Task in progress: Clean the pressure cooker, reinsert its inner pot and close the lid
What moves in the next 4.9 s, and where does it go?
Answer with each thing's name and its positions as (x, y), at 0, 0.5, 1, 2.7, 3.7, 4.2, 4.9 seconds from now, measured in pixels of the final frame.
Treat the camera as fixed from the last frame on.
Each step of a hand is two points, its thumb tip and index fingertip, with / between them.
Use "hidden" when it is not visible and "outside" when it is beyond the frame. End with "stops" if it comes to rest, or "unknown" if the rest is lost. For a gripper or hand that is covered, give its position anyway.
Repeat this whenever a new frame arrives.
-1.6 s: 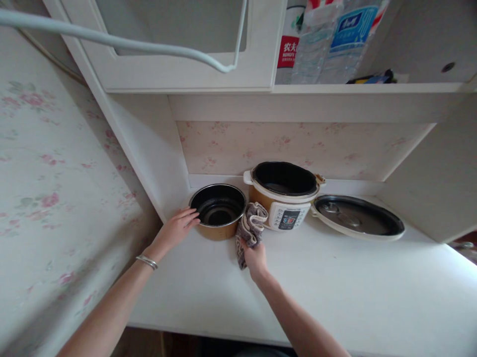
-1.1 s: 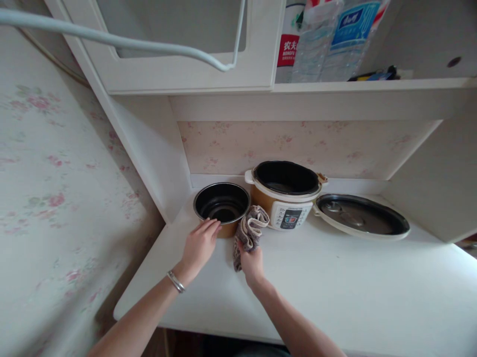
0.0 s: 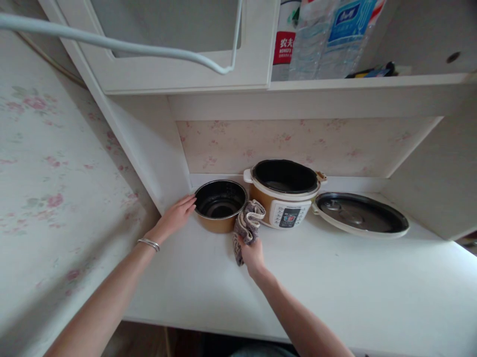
gold inner pot with black interior: (220, 204) (222, 205) (219, 206) (222, 204) (230, 206) stops
gray-brown patterned cloth: (248, 227) (249, 229) (248, 227) (232, 243) (242, 251) (272, 163) (288, 186)
left hand: (198, 207)/(201, 199) (217, 224)/(223, 215) (201, 214)/(204, 212) (208, 218)/(209, 214) (242, 244)/(245, 240) (270, 155)/(263, 152) (282, 187)/(288, 190)
right hand: (240, 235)/(241, 230) (239, 236)/(240, 230) (238, 235)/(239, 231) (223, 250)/(222, 246) (256, 290)/(245, 267) (304, 240)/(296, 242) (296, 248)/(289, 250)

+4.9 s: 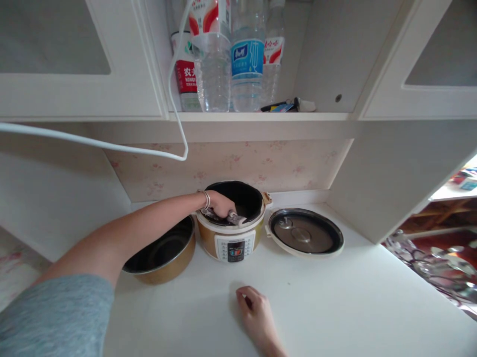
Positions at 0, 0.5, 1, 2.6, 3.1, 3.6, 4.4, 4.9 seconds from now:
gray-brown patterned cloth: (230, 216) (234, 200) hidden (239, 197) (229, 212) (249, 192) (239, 197) (224, 212)
left hand: (223, 218)/(230, 221) (233, 202)/(237, 206) unknown

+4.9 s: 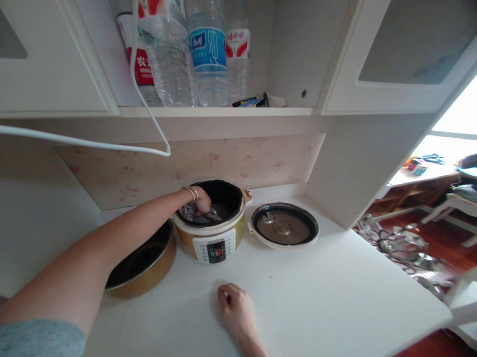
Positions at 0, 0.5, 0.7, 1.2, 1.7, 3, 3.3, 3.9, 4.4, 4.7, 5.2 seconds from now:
gold inner pot with black interior: (142, 261) (142, 261) (142, 261) (142, 261) (142, 261) (142, 261) (142, 261) (142, 261) (112, 262) (82, 209) (200, 179)
gray-brown patterned cloth: (203, 213) (223, 189) (228, 201) (210, 198) (204, 212) (285, 296) (275, 302) (264, 309) stops
left hand: (205, 216)/(209, 211) (229, 190)/(228, 188) (228, 206)/(229, 203) (210, 203)/(210, 208) (211, 207)/(212, 206) (278, 298)/(284, 306) (240, 301)/(243, 299) (63, 272)/(69, 273) (53, 294)/(54, 285) outside (165, 182)/(166, 184)
right hand: (223, 293)/(215, 295) (224, 291)/(216, 294) (223, 293)/(215, 295) (222, 291)/(215, 294) (224, 290)/(216, 293) outside outside (158, 252)/(160, 260) (141, 255)/(144, 264) (145, 203)/(153, 213) unknown

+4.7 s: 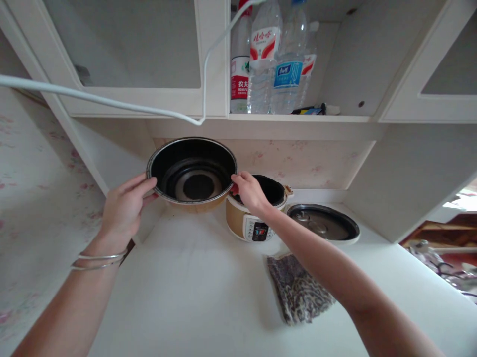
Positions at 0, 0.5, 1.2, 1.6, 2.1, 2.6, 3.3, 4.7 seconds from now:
gold inner pot with black interior: (192, 176) (259, 168) (256, 187) stops
left hand: (158, 180)/(155, 173) (240, 165)/(239, 167) (238, 187)/(239, 191) (238, 190)/(239, 190) (238, 190)/(238, 188) (238, 191)/(238, 189) (238, 191)/(237, 188) (243, 261)/(246, 261)

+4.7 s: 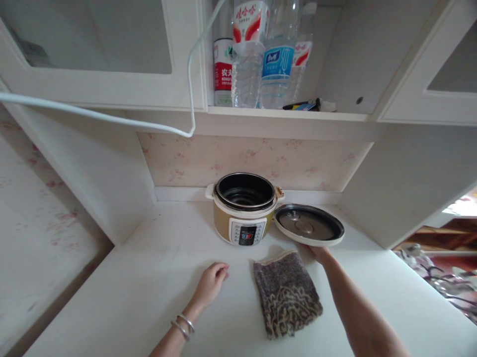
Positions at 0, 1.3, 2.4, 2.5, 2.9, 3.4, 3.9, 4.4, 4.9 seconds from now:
white and brown pressure cooker lid: (309, 225) hidden (244, 188) (244, 189) stops
left hand: (225, 268)/(229, 267) (226, 270)/(230, 272) (221, 269)/(227, 271) (221, 267)/(226, 270) (220, 254)/(224, 246) (221, 217)/(215, 202) (218, 227)/(214, 201) stops

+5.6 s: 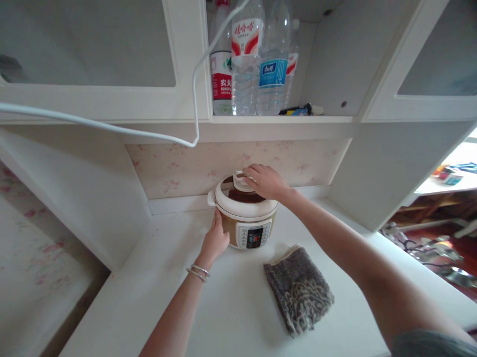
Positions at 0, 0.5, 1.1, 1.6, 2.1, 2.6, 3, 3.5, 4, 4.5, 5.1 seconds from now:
gray-brown patterned cloth: (299, 290) (299, 290) (308, 247) (237, 168) (255, 173) (252, 188) (256, 192) (224, 170) (243, 174) (239, 191) (273, 187)
left hand: (225, 231)/(219, 209) (235, 224)/(236, 205) (235, 220)/(240, 204) (233, 222)/(239, 205) (232, 223)/(239, 204) (244, 223)/(253, 203) (249, 214)/(265, 192) (218, 177)/(209, 171) (248, 174)/(244, 164) (249, 204)/(242, 185) (287, 196)/(284, 181)
right hand: (246, 180)/(243, 172) (306, 265)/(310, 264) (312, 233)/(308, 235) (243, 174)/(239, 165) (264, 182)/(264, 178) (246, 214)/(237, 195) (266, 216)/(257, 197) (291, 264)/(287, 259) (290, 268)/(285, 265) (288, 269)/(282, 267) (288, 270)/(281, 267)

